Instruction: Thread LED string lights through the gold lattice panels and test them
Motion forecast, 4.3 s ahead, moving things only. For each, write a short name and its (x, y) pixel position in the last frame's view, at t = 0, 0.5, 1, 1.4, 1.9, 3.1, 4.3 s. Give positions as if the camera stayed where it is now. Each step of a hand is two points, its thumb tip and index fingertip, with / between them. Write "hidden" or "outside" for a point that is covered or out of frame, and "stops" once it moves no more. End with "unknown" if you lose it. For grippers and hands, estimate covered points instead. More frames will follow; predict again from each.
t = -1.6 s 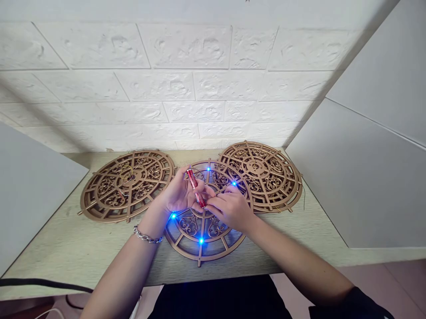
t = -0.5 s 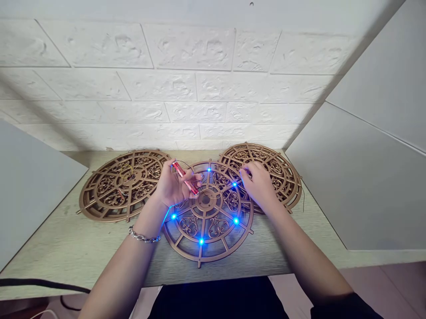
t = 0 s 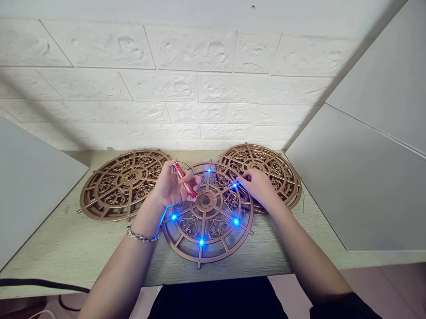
red batteries held end to end: (185, 180) (184, 181) (182, 182) (183, 182) (183, 178) (200, 224) (149, 205)
round gold lattice panel with LEDs: (207, 202) (207, 201) (208, 198) (215, 192) (260, 169) stops
round gold lattice panel with LEDs: (130, 177) (130, 177) (130, 177) (130, 177) (130, 177) (128, 177) (202, 181)
left hand: (180, 159)/(177, 181) (178, 160)/(176, 182) (177, 158)/(175, 183) (173, 155)/(174, 182) (194, 165)/(186, 177) (214, 242)/(223, 256) (157, 234)/(185, 239)
right hand: (238, 177)/(242, 180) (240, 174)/(244, 180) (241, 168)/(244, 171) (250, 163)/(254, 165) (295, 159)/(294, 160) (163, 174)/(173, 180) (237, 160)/(232, 163)

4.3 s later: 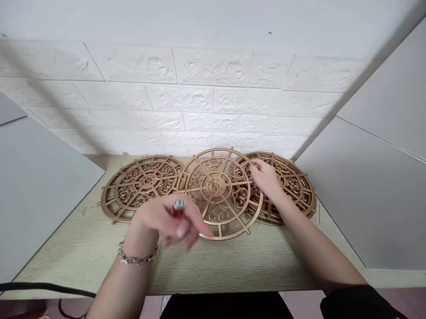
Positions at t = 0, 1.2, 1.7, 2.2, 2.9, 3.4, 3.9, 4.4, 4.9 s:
red batteries held end to end: (177, 209) (194, 192) (193, 190) (191, 193) (184, 187) (186, 188) (189, 190) (192, 186) (197, 189)
round gold lattice panel with LEDs: (216, 188) (223, 200) stops
left hand: (188, 237)/(209, 244) (199, 198)/(194, 203) (199, 196)/(193, 201) (207, 196)/(199, 200) (198, 179)/(194, 184) (199, 179)/(197, 184) (203, 177)/(198, 183) (194, 171)/(197, 182) (196, 171)/(201, 191)

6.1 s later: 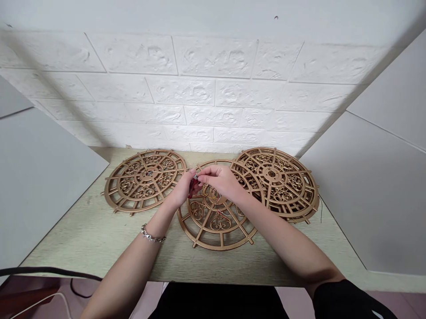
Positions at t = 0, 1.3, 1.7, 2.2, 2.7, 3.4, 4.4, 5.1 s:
red batteries held end to end: (194, 184) (179, 178) (178, 178) (179, 178) (181, 178) (183, 178) (186, 177) (182, 176)
left hand: (197, 168)/(197, 185) (174, 163)/(169, 174) (173, 164)/(169, 174) (174, 165)/(169, 173) (176, 160)/(172, 172) (178, 162)/(174, 171) (176, 161)/(175, 172) (173, 162)/(172, 172)
right hand: (197, 179)/(196, 178) (215, 176)/(227, 184) (214, 182)/(216, 186) (205, 175)/(205, 179) (196, 189)/(196, 189) (192, 193)/(200, 193) (199, 189)/(203, 189) (198, 188)/(200, 189)

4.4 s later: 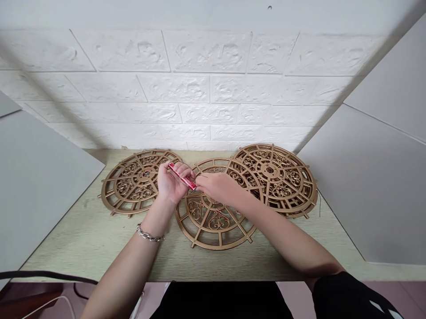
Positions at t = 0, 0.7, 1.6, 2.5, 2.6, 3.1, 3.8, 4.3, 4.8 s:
right hand: (196, 188)/(200, 188) (196, 187)/(197, 189) (195, 186)/(198, 187) (193, 188)/(194, 186) (193, 189)/(194, 187) (194, 188)/(198, 190) (193, 187)/(198, 187) (193, 185)/(198, 187) (199, 179)/(201, 180)

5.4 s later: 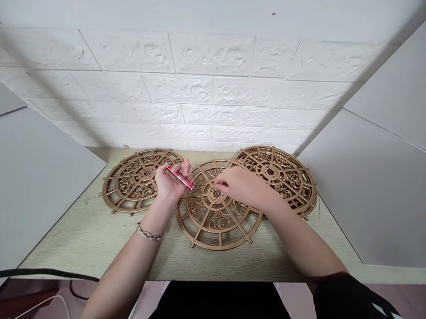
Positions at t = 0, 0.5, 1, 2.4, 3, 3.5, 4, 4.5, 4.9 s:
red batteries held end to end: (180, 177) (177, 176) (177, 176) (179, 177) (179, 177) (182, 177) (184, 179) (185, 178) (190, 173)
left hand: (169, 164)/(170, 172) (165, 164)/(166, 171) (167, 164)/(167, 172) (169, 164)/(170, 171) (169, 166)/(170, 170) (172, 166)/(173, 171) (174, 166)/(174, 172) (174, 164)/(175, 170) (179, 159)/(189, 168)
right hand: (217, 184)/(222, 194) (215, 197)/(216, 204) (216, 173)/(214, 178) (226, 163)/(220, 141) (201, 180)/(202, 182) (195, 189)/(196, 190) (195, 190)/(197, 192) (196, 188)/(197, 189) (203, 184)/(210, 183)

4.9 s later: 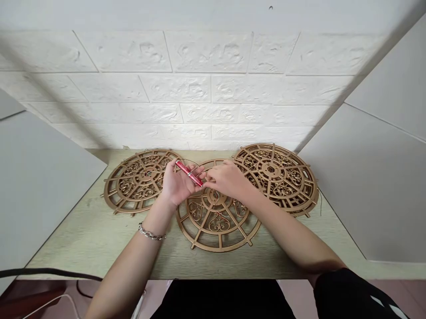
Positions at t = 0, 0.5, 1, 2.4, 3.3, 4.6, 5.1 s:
red batteries held end to end: (189, 173) (189, 172) (189, 172) (190, 174) (189, 174) (188, 172) (179, 170)
left hand: (178, 159)/(188, 167) (179, 159)/(188, 168) (179, 159)/(186, 170) (180, 160)/(187, 169) (179, 160)/(185, 169) (180, 159)/(185, 167) (169, 156)/(175, 165)
right hand: (203, 184)/(210, 182) (203, 180)/(205, 180) (206, 179)/(209, 184) (206, 181)/(208, 187) (206, 180)/(209, 186) (222, 176)/(222, 180) (213, 189)/(214, 191)

